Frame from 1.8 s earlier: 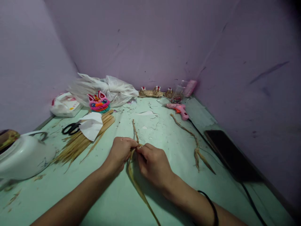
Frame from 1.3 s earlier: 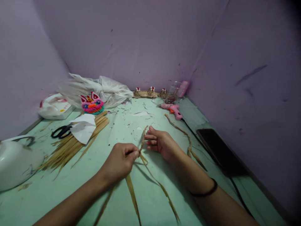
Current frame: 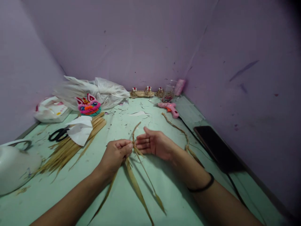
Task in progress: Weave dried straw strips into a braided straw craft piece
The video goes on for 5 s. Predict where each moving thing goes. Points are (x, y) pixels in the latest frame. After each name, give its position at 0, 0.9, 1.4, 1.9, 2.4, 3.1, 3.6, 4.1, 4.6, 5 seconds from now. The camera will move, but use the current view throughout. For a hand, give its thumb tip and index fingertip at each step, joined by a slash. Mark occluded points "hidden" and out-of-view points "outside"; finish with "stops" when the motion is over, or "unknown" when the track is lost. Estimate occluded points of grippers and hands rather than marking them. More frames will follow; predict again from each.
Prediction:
straw braid with loose ends: (135, 146) (132, 145) (134, 143) (131, 146) (131, 144) (129, 147) (133, 149) (141, 156) (140, 155) (133, 144)
left hand: (135, 145)/(134, 152) (131, 148)/(131, 152) (135, 158)/(136, 161) (132, 149)/(131, 154) (131, 147)/(130, 151) (128, 148)/(128, 151) (132, 149)/(128, 156) (138, 162)/(133, 172) (139, 159)/(134, 168) (135, 148)/(133, 155)
right hand: (144, 128)/(141, 138) (134, 143)/(134, 146) (134, 143)/(134, 146) (130, 147)/(131, 152) (133, 145)/(132, 149) (131, 159)/(128, 163) (140, 131)/(138, 141) (142, 136)/(143, 138) (143, 133)/(143, 135) (132, 149)/(133, 154)

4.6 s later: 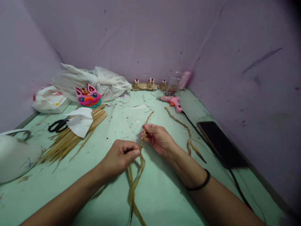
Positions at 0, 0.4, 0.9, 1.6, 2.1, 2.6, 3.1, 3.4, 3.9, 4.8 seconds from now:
straw braid with loose ends: (141, 148) (134, 137) (135, 138) (132, 139) (132, 140) (141, 127) (133, 133) (135, 136) (134, 139) (134, 138)
left hand: (141, 153)/(136, 161) (137, 142)/(135, 148) (129, 142)/(129, 147) (134, 144)/(134, 147) (129, 141)/(129, 144) (121, 131)/(128, 129) (127, 131)/(129, 139) (134, 137)/(139, 136) (121, 134)/(129, 129) (109, 123)/(111, 126)
right hand: (145, 127)/(145, 129) (133, 143)/(135, 147) (136, 137)/(136, 141) (131, 140)/(132, 145) (133, 141)/(132, 145) (141, 129)/(143, 135) (132, 136)/(135, 143) stops

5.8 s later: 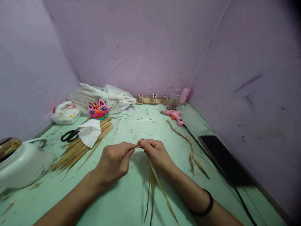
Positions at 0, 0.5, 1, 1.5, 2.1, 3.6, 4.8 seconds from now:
straw braid with loose ends: (141, 146) (136, 155) (136, 151) (138, 152) (137, 151) (144, 143) (147, 112)
left hand: (133, 151)/(138, 148) (130, 149)/(134, 150) (134, 148)/(134, 148) (133, 154)/(138, 159) (132, 150)/(135, 154) (140, 143)/(141, 143) (144, 109)/(145, 110)
right hand: (140, 142)/(141, 152) (135, 157)/(137, 160) (136, 154)/(136, 156) (136, 154)/(137, 153) (135, 154)/(137, 151) (144, 140)/(146, 144) (146, 109)/(146, 113)

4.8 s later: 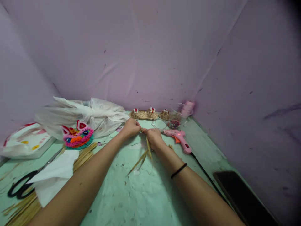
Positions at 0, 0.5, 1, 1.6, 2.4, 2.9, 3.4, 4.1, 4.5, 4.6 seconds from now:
left hand: (140, 130)/(141, 131) (140, 128)/(141, 129) (141, 127)/(140, 126) (144, 130)/(142, 134) (145, 132)/(142, 134) (141, 134)/(139, 136) (142, 134)/(139, 136) (141, 133)/(141, 135) (143, 141)/(144, 141) (142, 141)/(142, 141)
right hand: (143, 129)/(143, 133) (144, 126)/(146, 126) unknown

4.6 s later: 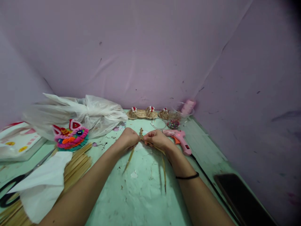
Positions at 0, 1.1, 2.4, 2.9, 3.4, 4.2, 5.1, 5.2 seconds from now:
straw braid with loose ends: (141, 137) (142, 136) (140, 137) (140, 147) (142, 136) (141, 136) (148, 138) (138, 139)
left hand: (140, 142)/(140, 142) (143, 140)/(141, 141) (139, 142)/(137, 142) (141, 143)/(140, 142) (146, 149)/(146, 149) (143, 141)/(141, 141) (142, 132)/(140, 132) (143, 133)/(142, 134)
right hand: (143, 140)/(145, 143) (145, 140)/(145, 143) (142, 140)/(146, 141) (143, 140)/(145, 140) (142, 138)/(146, 141) (146, 141)/(143, 142) (146, 134)/(145, 141) (147, 134)/(145, 137)

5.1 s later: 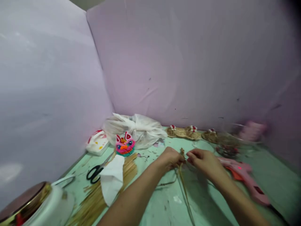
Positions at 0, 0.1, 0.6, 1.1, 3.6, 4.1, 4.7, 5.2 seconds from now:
straw braid with loose ends: (182, 158) (170, 157) (173, 157) (173, 157) (170, 155) (171, 156) (171, 157) (173, 155)
single flat straw strip: hidden hidden hidden hidden hidden (103, 186) (218, 205) (179, 162)
left hand: (174, 150)/(172, 150) (175, 151)/(174, 153) (174, 160)/(172, 160) (173, 160)/(171, 160) (172, 166)/(174, 162) unknown
right hand: (179, 153)/(178, 160) (181, 153)/(178, 157) (176, 159)/(180, 163) (176, 160)/(177, 162) (116, 163)/(119, 168) (111, 156)/(115, 159) (182, 156)/(183, 161) (179, 156)/(176, 158)

